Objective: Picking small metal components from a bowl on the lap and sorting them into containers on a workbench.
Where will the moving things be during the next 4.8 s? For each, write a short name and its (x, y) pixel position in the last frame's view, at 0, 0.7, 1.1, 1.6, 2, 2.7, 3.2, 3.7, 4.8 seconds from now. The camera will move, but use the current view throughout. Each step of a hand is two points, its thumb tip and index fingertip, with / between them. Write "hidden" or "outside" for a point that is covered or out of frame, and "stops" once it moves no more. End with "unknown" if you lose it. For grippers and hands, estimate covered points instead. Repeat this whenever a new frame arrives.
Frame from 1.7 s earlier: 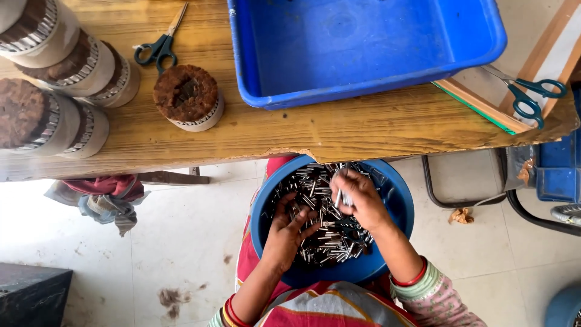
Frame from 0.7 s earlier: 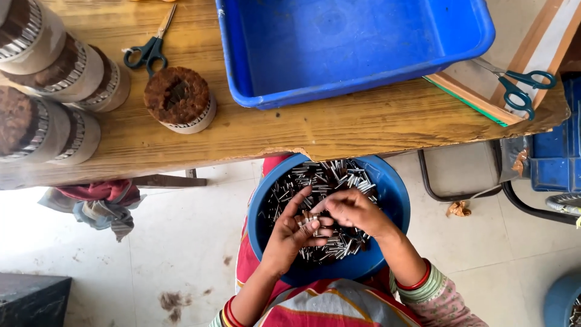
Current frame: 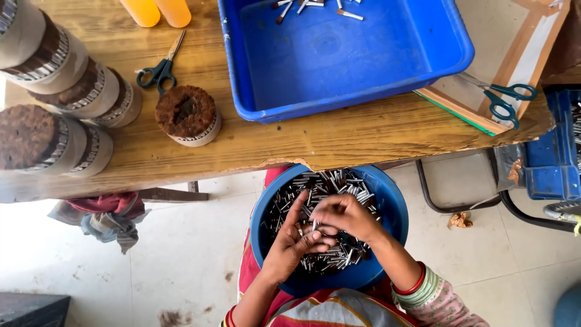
blue rectangular plastic tray: (343, 47) (338, 14) (354, 30) stops
cardboard ring holder of brush tips: (188, 116) (188, 116) (188, 116) (223, 115) (231, 113) (258, 106) stops
bunch of brown-bristled brush tips: hidden hidden hidden hidden hidden (326, 235) (317, 217) (311, 215) (306, 217)
left hand: (318, 232)/(305, 193) (267, 178)/(253, 148) (178, 149)/(133, 122) (199, 121)/(183, 98) (217, 119)/(203, 93) (333, 230)/(331, 203) (331, 223)/(331, 206) (330, 222)/(317, 190) (324, 221)/(314, 193)
right hand: (323, 210)/(319, 212) (331, 96)/(332, 70) (258, 114)/(253, 97) (232, 136)/(227, 114) (237, 120)/(249, 117) (321, 258)/(302, 218) (327, 220)/(320, 192) (331, 211)/(329, 212) (324, 213)/(322, 211)

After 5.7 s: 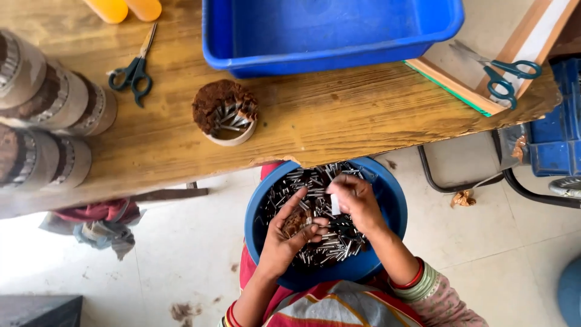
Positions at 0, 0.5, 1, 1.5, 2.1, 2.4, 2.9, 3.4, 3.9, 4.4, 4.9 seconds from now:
bunch of brown-bristled brush tips: (296, 223) (298, 225) (296, 221) (316, 238) (303, 226) (301, 225) (296, 224) (302, 217) (298, 222) (295, 224) (302, 224)
left hand: (314, 229)/(303, 191) (317, 230)/(309, 191) (310, 224)/(305, 195) (328, 244)/(323, 205) (319, 233)/(302, 187) (316, 230)/(303, 187) (313, 224)/(303, 190) (312, 220)/(316, 219) (310, 220)/(314, 218) (296, 205)/(309, 203) (298, 220)/(298, 202)
right hand: (325, 199)/(321, 200) (321, 204)/(317, 206) (329, 192)/(320, 201) (313, 199)/(313, 207) (326, 195)/(327, 203) (324, 203)/(321, 208) (315, 209)/(313, 211) (322, 193)/(319, 194) (326, 190)/(321, 193) (296, 182)/(298, 181) (288, 259)/(261, 223)

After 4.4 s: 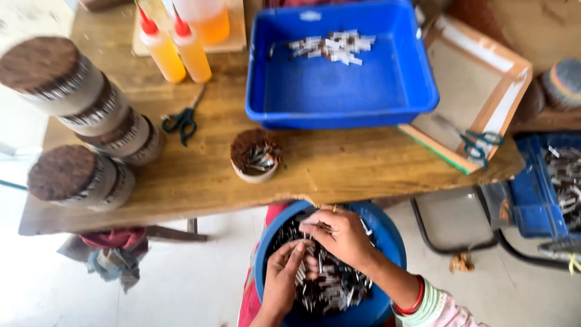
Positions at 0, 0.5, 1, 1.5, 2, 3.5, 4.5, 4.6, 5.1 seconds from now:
bunch of brown-bristled brush tips: (300, 263) (306, 264) (312, 264) (313, 260) (313, 263) (297, 262) (302, 266) (297, 266) (305, 262)
left hand: (301, 245)/(313, 244) (302, 261)/(302, 245) (329, 266)/(311, 223) (330, 264)/(317, 229) (329, 268)/(317, 230) (302, 263)/(292, 233) (320, 267)/(308, 230) (313, 261)/(303, 233) (316, 264)/(308, 233)
right hand: (305, 220)/(307, 219) (295, 294)/(271, 257) (350, 270)/(326, 259) (335, 248)/(330, 248) (332, 249)/(327, 249) (307, 226)/(301, 228) (314, 253)/(313, 256) (314, 244)/(314, 242) (327, 241)/(322, 239)

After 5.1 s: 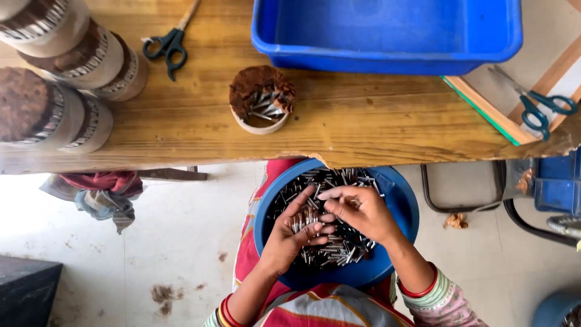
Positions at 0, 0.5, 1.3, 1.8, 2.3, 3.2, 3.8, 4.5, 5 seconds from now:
bunch of brown-bristled brush tips: (305, 221) (305, 222) (302, 219) (303, 218) (307, 221) (303, 218) (307, 219) (301, 218) (293, 214)
single metal brush tip: hidden hidden (206, 99) (184, 54) outside stops
left hand: (318, 224)/(310, 189) (319, 226)/(310, 187) (304, 217)/(304, 202) (314, 223)/(306, 188) (319, 225)/(308, 187) (305, 214)/(298, 187) (314, 224)/(302, 182) (306, 218)/(287, 179) (300, 214)/(283, 179)
right hand: (332, 201)/(325, 197) (322, 206)/(317, 208) (267, 140)/(260, 126) (320, 205)/(316, 200) (320, 203)/(316, 205) (352, 136)/(352, 130) (322, 201)/(320, 202) (305, 205)/(307, 206) (296, 195)/(297, 190)

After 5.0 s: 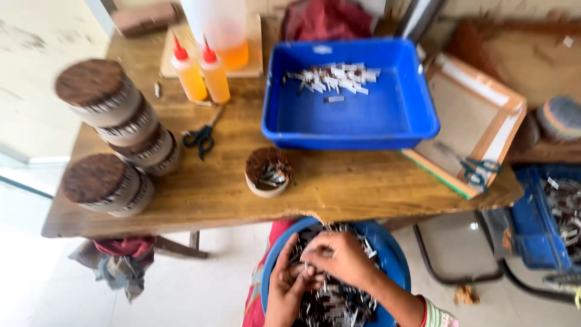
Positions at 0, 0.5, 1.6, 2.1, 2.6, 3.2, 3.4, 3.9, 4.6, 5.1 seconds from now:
cardboard ring holder of brush tips: (269, 172) (269, 169) (328, 169) stops
bunch of brown-bristled brush tips: hidden hidden hidden hidden hidden (338, 281) (342, 282) (342, 303) (328, 278) (325, 279)
left hand: (311, 271)/(295, 238) (247, 174)/(236, 152) (365, 309)/(372, 253) unknown
right hand: (308, 249)/(309, 245) (274, 163)/(281, 160) (365, 289)/(364, 278) (343, 291)/(342, 283) (368, 304)/(357, 291) (356, 310)/(345, 299) (339, 301)/(328, 287) (335, 323)/(321, 277) (347, 273)/(350, 273) (341, 279)/(341, 278)

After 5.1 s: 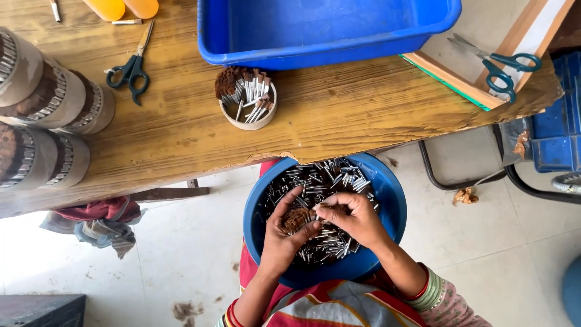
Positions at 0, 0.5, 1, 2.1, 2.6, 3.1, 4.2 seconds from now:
right hand: (316, 218)/(316, 216) (327, 200)/(324, 203) (315, 214)/(313, 213) (312, 215)/(311, 216) (318, 199)/(318, 203) (309, 216)/(308, 215) (318, 202)/(313, 205)

